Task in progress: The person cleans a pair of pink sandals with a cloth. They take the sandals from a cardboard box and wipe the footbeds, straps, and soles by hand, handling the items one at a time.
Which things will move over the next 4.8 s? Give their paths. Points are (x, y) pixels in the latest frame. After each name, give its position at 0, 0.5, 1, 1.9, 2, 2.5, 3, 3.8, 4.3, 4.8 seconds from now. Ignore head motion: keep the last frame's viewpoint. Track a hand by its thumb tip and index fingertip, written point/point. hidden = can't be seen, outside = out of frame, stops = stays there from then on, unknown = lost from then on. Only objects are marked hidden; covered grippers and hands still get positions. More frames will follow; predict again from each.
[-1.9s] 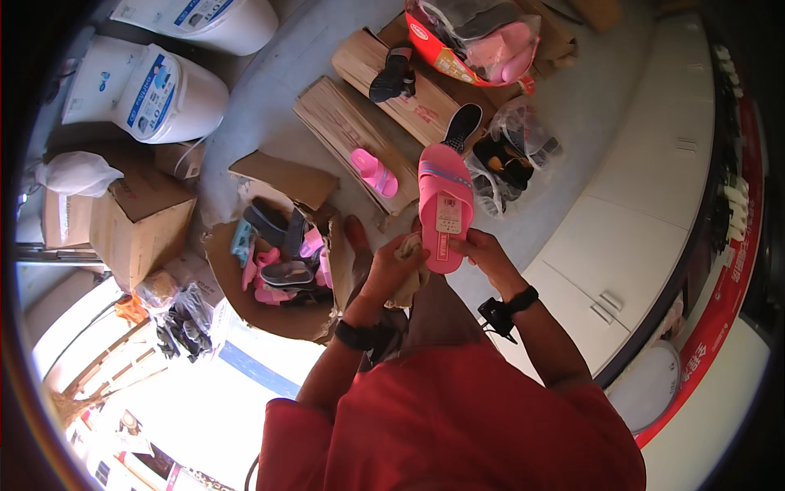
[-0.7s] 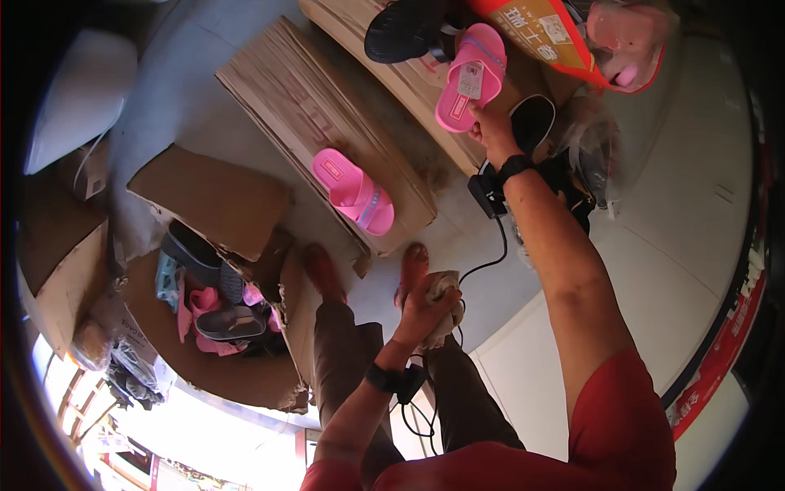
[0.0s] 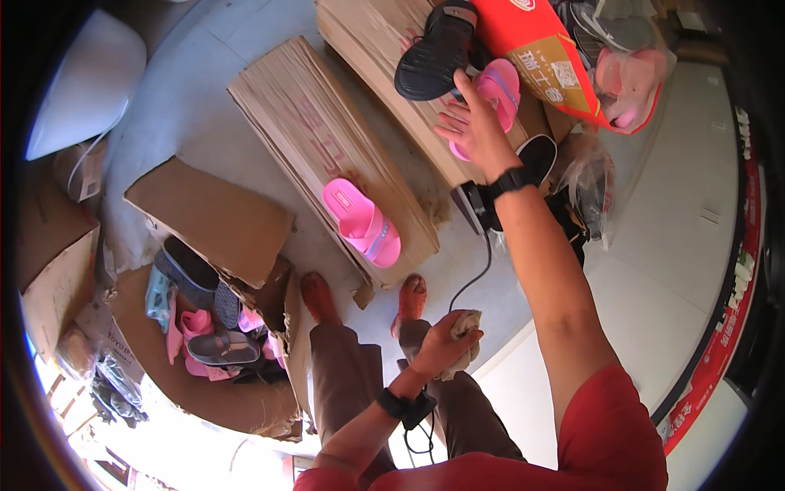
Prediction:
pink sandal with paper tag: (493, 101) (493, 101) (493, 101) (458, 74) (453, 71) (460, 61) stops
pink sandal without tag: (361, 223) (361, 223) (361, 223) (361, 223) (361, 223) (361, 222) (374, 239) outside hidden hidden
beige cleaning cloth: (462, 340) (465, 340) (470, 344) (471, 342) (472, 343) (477, 353) (458, 347) outside hidden hidden
black strapped sandal: (435, 53) (415, 31) (400, 27) (406, 20) stops
left hand: (479, 333)/(475, 315) (484, 336)/(480, 318) (489, 338)/(485, 323) (488, 341)/(486, 322) (489, 340)/(485, 322) (490, 354)/(487, 337) (468, 346)/(467, 339) (578, 490)/(638, 473) unknown
right hand: (456, 78)/(452, 89) (419, 28)/(418, 27) (418, 19)/(408, 24) (469, 86)/(467, 83) (465, 83)/(464, 82) (380, 233)/(392, 214) (389, 247)/(399, 228) (592, 476)/(635, 438) unknown

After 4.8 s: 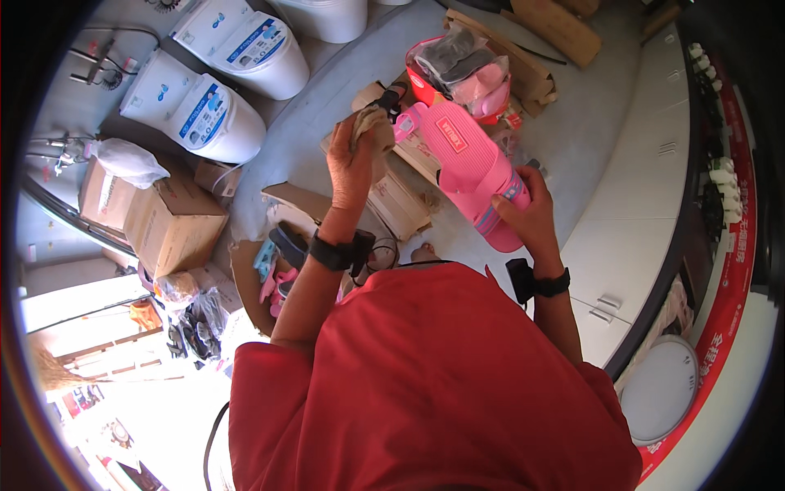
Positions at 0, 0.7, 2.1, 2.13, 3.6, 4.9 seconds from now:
pink sandal without tag: (476, 172) (492, 162) (440, 105) (437, 105) (501, 131) (488, 145)
beige cleaning cloth: (370, 133) (459, 117) (430, 207) (429, 206) (598, 126) (589, 133)
left hand: (367, 131)/(363, 113) (454, 155)/(474, 128) (425, 129)/(435, 130) (425, 130)/(436, 130) (452, 167)/(450, 136) (435, 167)/(442, 149)
right hand: (495, 198)/(509, 174) (497, 174)/(515, 160) (452, 204)/(468, 166) (449, 205)/(470, 160) (586, 152)/(635, 117) (611, 140)/(616, 115)

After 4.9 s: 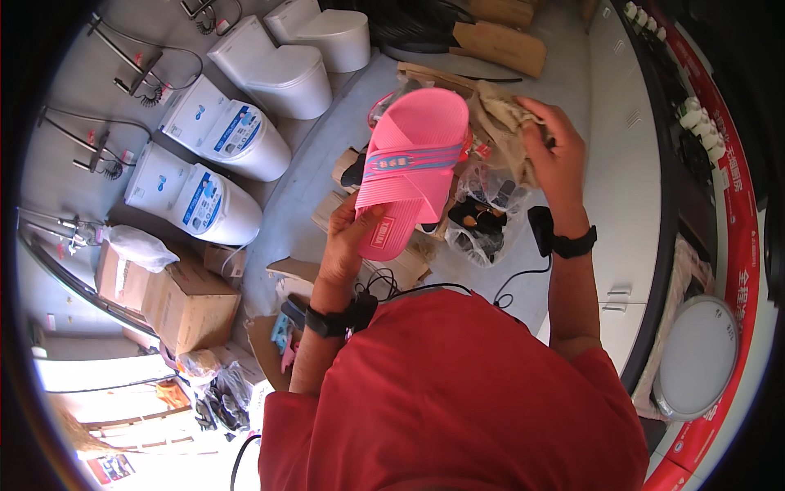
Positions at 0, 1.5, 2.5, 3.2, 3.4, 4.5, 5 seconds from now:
pink sandal without tag: (411, 172) (406, 136) (416, 173) (389, 157) (396, 161) (375, 156) (390, 165)
beige cleaning cloth: (505, 128) (418, 189) (427, 162) (490, 130) (456, 148) (441, 198) (474, 120)
left hand: (380, 206)/(385, 190) (392, 191)/(392, 178) (404, 201)/(400, 169) (335, 176)/(395, 167) (344, 178)/(402, 168) (322, 172)/(380, 155) (333, 184)/(394, 164)
right hand: (528, 124)/(524, 99) (461, 175)/(444, 144) (445, 194)/(431, 151) (504, 139)/(509, 98) (469, 157)/(472, 115) (454, 214)/(448, 173) (484, 126)/(493, 87)

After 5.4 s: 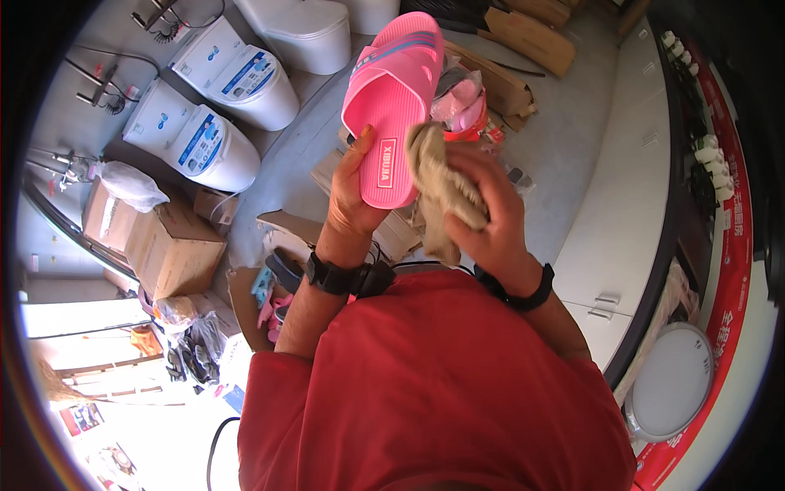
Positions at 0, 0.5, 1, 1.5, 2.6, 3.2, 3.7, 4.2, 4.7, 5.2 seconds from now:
pink sandal without tag: (395, 108) (390, 103) (408, 106) (417, 110) (355, 111) (395, 118) (374, 112) (453, 154) (456, 154) (427, 114)
beige cleaning cloth: (444, 188) (433, 226) (418, 229) (487, 114) (475, 158) (501, 99) (475, 171) (507, 95) (529, 107) (473, 158)
left hand: (366, 125)/(404, 116) (340, 120)/(397, 101) (368, 119)/(414, 115) (408, 128)/(404, 98) (331, 111)/(373, 90) (373, 140)/(408, 129) (360, 131)/(389, 120) (414, 190)/(431, 142) (400, 181)/(418, 140) (405, 142)/(385, 99)
right hand: (451, 206)/(451, 156) (451, 244)/(430, 201) (445, 238)/(417, 197) (510, 125)/(509, 75) (480, 167)/(470, 133) (521, 108)/(527, 80) (484, 177)/(490, 138) (525, 101)/(514, 61) (544, 107)/(536, 77) (477, 137)/(474, 103)

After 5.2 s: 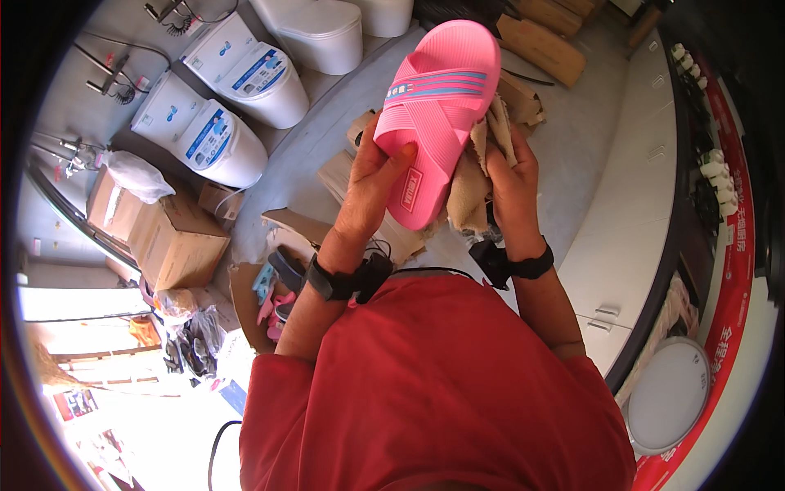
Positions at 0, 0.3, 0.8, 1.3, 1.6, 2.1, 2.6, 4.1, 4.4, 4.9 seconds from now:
pink sandal without tag: (437, 120) (424, 125) (380, 116) (393, 134) (411, 137) (397, 108) (390, 130) (338, 147) (354, 166) (357, 182)
beige cleaning cloth: (480, 166) (466, 151) (386, 226) (480, 129) (493, 89) (359, 189) (494, 109) (408, 219) (412, 230) (401, 218)
left hand: (413, 147)/(395, 103) (434, 169)/(402, 120) (329, 121)/(407, 124) (334, 144)/(405, 137) (350, 143)/(412, 135) (345, 133)/(395, 129) (342, 130)/(413, 126) (306, 157)/(353, 130) (324, 178)/(365, 162) (326, 185)/(364, 177)
right hand: (485, 145)/(483, 111) (467, 145)/(475, 111) (401, 251)/(392, 233) (487, 142)/(491, 113) (500, 94)/(501, 61) (388, 217)/(376, 197) (505, 111)/(506, 81) (405, 218)/(406, 193) (403, 220)/(405, 194) (399, 224)/(404, 197)

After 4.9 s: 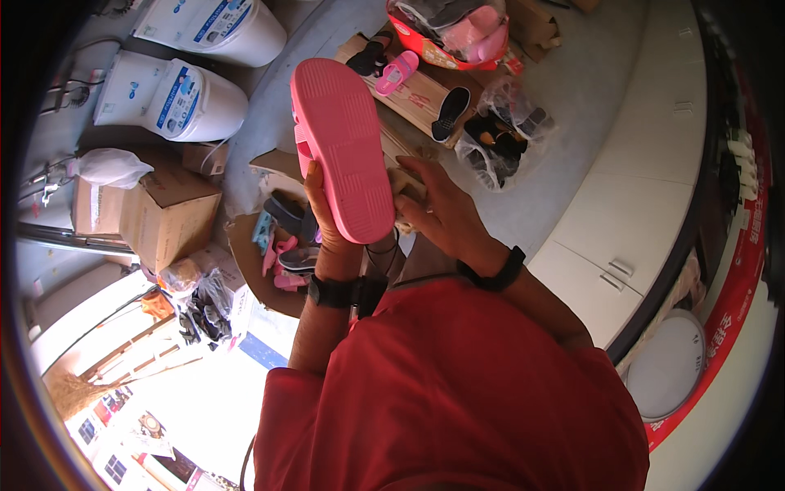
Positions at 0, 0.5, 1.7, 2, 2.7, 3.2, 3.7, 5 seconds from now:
pink sandal with paper tag: (397, 72) (397, 72) (397, 72) (397, 72) (401, 84) (393, 79) (390, 48) (513, 13)
pink sandal without tag: (343, 150) (357, 146) (357, 151) (353, 160) (362, 154) (361, 129) (348, 115) (364, 93)
beige cleaning cloth: (405, 193) (383, 190) (338, 193) (357, 199) (364, 190) (350, 175) (331, 173) (357, 173)
left hand: (304, 162)/(353, 140) (360, 167)/(346, 154) (321, 167)/(328, 165) (333, 185)/(339, 184) (344, 178)/(347, 176) (334, 153)/(337, 148) (306, 138)/(313, 127) (279, 123)/(297, 84)
right hand: (402, 202)/(406, 164) (365, 206)/(376, 162) (403, 97)/(400, 102) (406, 82)/(410, 77) (408, 78)/(411, 81) (408, 80)/(409, 86) (416, 52)/(421, 60) (632, 28)/outside

